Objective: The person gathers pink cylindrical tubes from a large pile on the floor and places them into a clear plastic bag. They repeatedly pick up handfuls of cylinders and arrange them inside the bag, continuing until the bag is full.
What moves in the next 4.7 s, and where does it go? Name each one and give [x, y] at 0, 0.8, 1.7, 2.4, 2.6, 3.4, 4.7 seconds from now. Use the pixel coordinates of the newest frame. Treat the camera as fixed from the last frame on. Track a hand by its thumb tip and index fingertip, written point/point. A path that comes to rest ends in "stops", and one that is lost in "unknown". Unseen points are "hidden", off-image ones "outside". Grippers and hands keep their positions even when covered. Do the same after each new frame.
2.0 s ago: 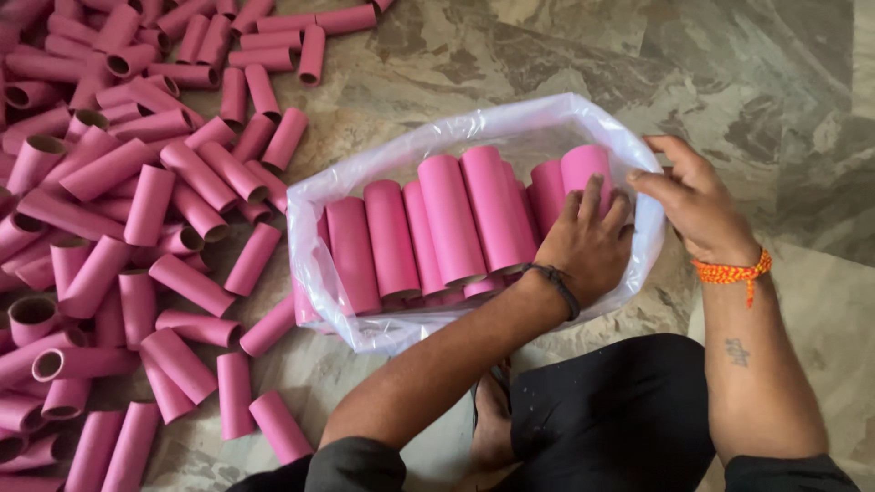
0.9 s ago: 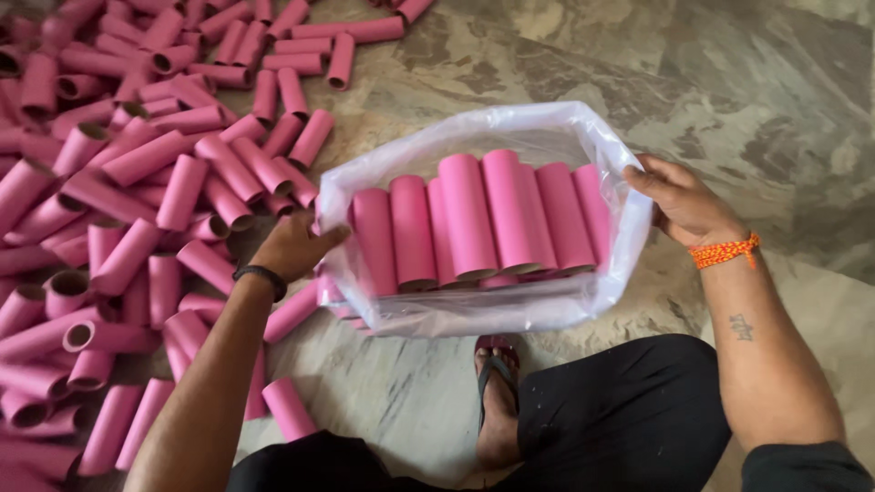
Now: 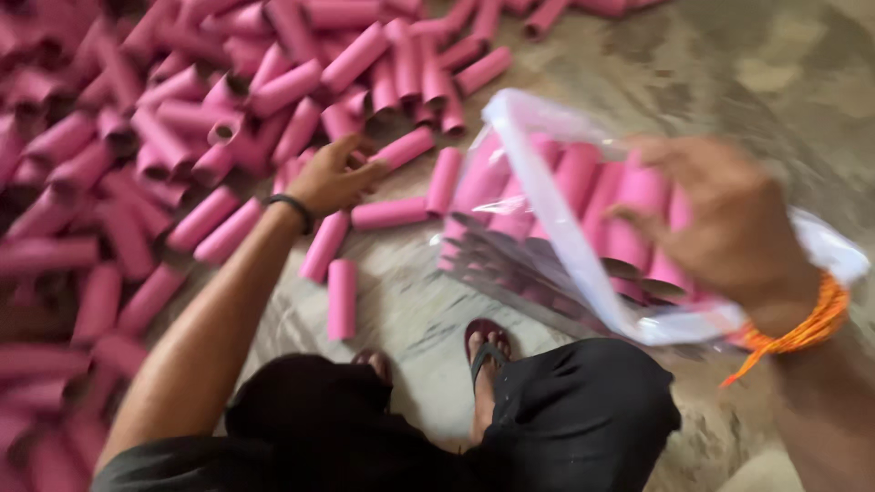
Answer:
bunch of pink tubes: hidden [324, 272] [290, 258] [174, 274] [196, 252] [165, 237] [207, 269]
bunch of pink tubes: hidden [374, 233] [353, 173] [294, 190] [251, 195] [313, 202] [301, 242]
left hand: [385, 168]/[373, 155] [311, 290]/[319, 262] [284, 290]/[293, 280] [173, 302]/[183, 291] [188, 289]/[197, 283] [153, 280]/[150, 271] [248, 278]/[254, 273]
right hand: [613, 219]/[631, 156] [416, 247]/[400, 224] [384, 193]/[387, 190] [336, 204]/[331, 200] [295, 187]/[290, 177] [355, 191]/[349, 199] [356, 271]/[344, 261]

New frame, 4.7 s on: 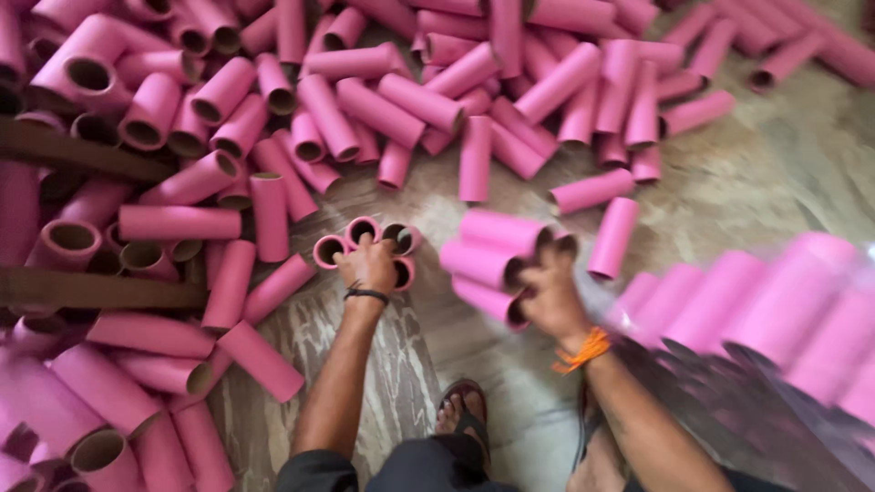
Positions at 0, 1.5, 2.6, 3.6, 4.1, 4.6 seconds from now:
clear plastic bag of pink tubes: [759, 342] [759, 342] [794, 299] outside outside outside
bunch of pink tubes: [366, 253] outside outside outside outside outside
bunch of pink tubes: [499, 264] outside outside outside outside outside
left hand: [387, 259]/[392, 254] [828, 347]/[835, 314] [762, 248]/[754, 203] outside outside outside
right hand: [524, 296]/[514, 282] outside outside outside outside outside

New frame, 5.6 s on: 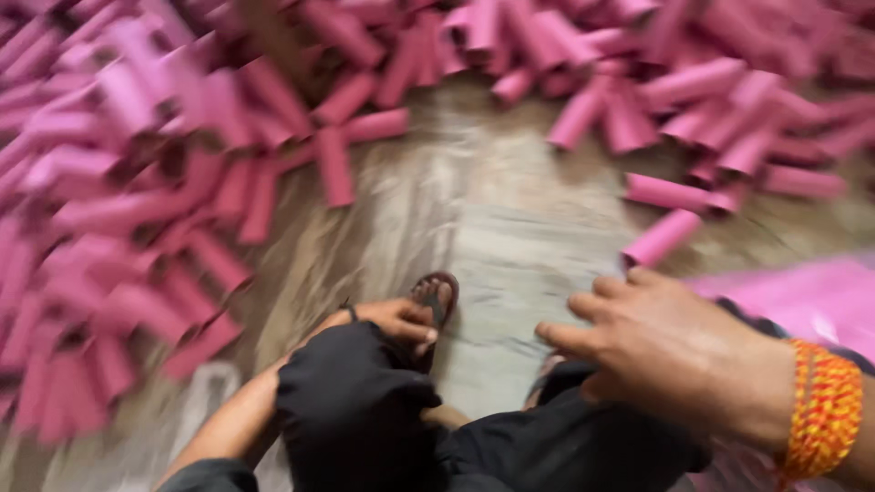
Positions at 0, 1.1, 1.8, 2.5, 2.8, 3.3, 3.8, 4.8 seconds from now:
bunch of pink tubes: hidden [255, 292] [339, 306] [254, 331] [262, 288] [249, 282] [264, 250] [279, 256]
bunch of pink tubes: hidden [255, 169] [341, 198] [322, 162] [275, 126] [351, 150] [297, 175] [380, 201]
left hand: [428, 346]/[439, 332] [260, 315]/[247, 315] [313, 328]/[309, 315] [236, 333]/[240, 326] [252, 326]/[255, 320] [254, 308]/[256, 300] [267, 276]/[274, 269] [294, 262]/[300, 256]
right hand: [595, 400]/[539, 332] [301, 180]/[292, 166] [362, 177]/[362, 174] [341, 167]/[336, 171] [317, 132]/[310, 135] [379, 164]/[371, 165] [317, 210]/[333, 195] [391, 228]/[375, 220]

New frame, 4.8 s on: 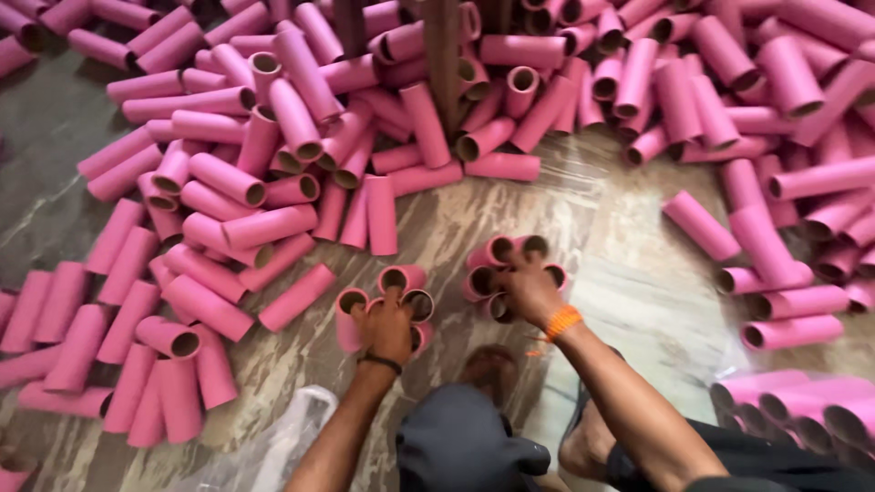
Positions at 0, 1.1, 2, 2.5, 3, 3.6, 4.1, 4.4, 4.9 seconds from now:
clear plastic bag of pink tubes: [800, 417] [800, 417] outside outside outside outside outside outside outside
bunch of pink tubes: [387, 307] outside outside outside outside outside outside outside outside
bunch of pink tubes: [513, 273] outside outside stops
left hand: [403, 318]/[408, 311] outside outside outside outside outside outside outside outside
right hand: [512, 297]/[495, 285] outside outside outside outside outside outside outside outside

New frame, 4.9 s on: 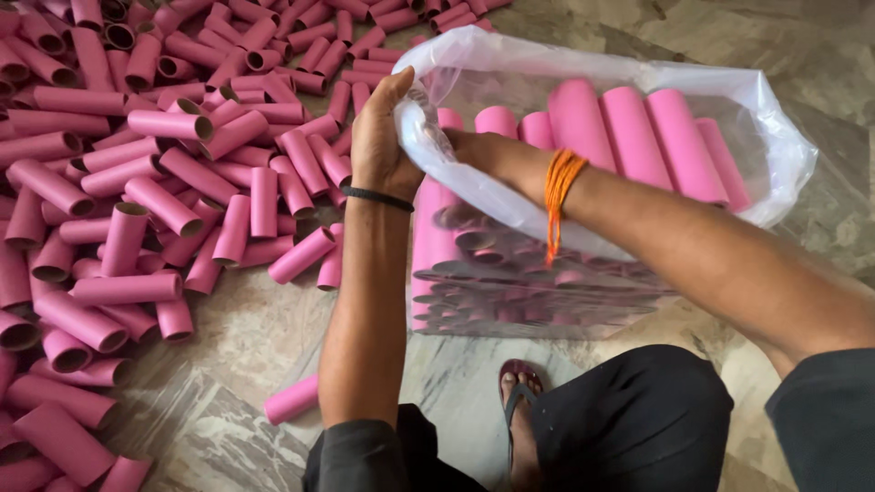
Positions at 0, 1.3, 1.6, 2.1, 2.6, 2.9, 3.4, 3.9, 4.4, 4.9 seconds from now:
clear plastic bag of pink tubes: [581, 184] [526, 183] [497, 149] [528, 163] [508, 201] [509, 210] [495, 320] stops
bunch of pink tubes: [643, 144] [633, 139] [659, 99] [649, 120] [595, 140] [592, 155] [624, 200] hidden hidden hidden
bunch of pink tubes: hidden hidden hidden hidden hidden hidden hidden [412, 368] [300, 428] outside
left hand: [402, 69]/[415, 68] [391, 73]/[351, 15] [673, 161]/[688, 85] [678, 159]/[699, 127] [706, 161]/[693, 164] [685, 208]/[680, 183] [503, 295]/[506, 237] outside outside outside
right hand: [445, 158]/[442, 141] [612, 100]/[620, 67] [776, 100]/[755, 99] [831, 96]/[837, 58] [790, 105]/[807, 69] [773, 121]/[792, 96] [536, 422]/[494, 411] [441, 388]/[413, 382] [328, 437]/[329, 445] [243, 483]/[243, 478]

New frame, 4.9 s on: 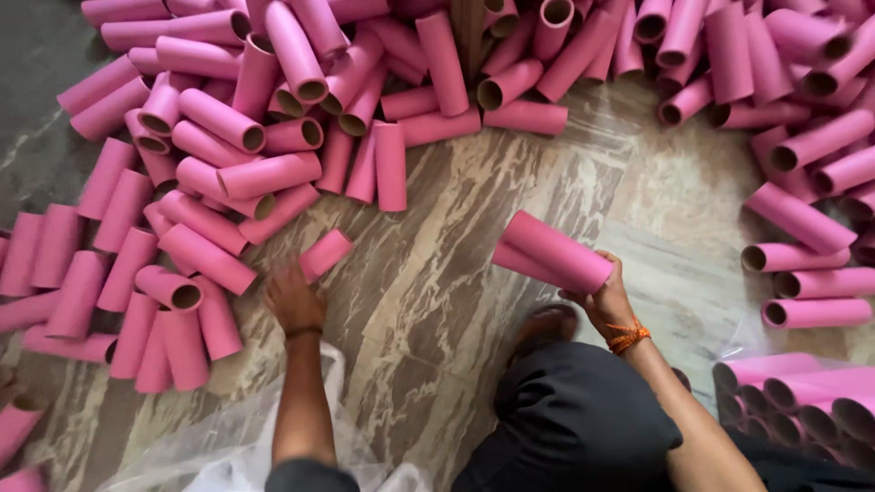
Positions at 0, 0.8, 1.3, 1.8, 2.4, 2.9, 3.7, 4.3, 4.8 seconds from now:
bunch of pink tubes: [551, 256] [585, 280] [600, 281] [638, 310] [568, 295] [663, 279] [663, 233] [647, 143] [632, 268]
bunch of pink tubes: hidden hidden hidden [361, 321] [361, 298] [463, 273] [457, 211] [433, 174] [516, 235]
left hand: [321, 289]/[290, 256] [211, 73]/[168, 56] [421, 174]/[413, 144] [364, 342]/[356, 314] [345, 324]/[347, 314] [424, 275]/[430, 277] [427, 224]/[429, 217] [409, 220]/[410, 208] [520, 250]/[526, 252]
right hand: [589, 262]/[583, 255] [609, 298]/[614, 284] [615, 308]/[607, 297] [648, 340]/[629, 331] [583, 327]/[570, 310] [658, 313]/[650, 297] [683, 269]/[673, 256] [644, 184]/[664, 172] [627, 285]/[623, 261]

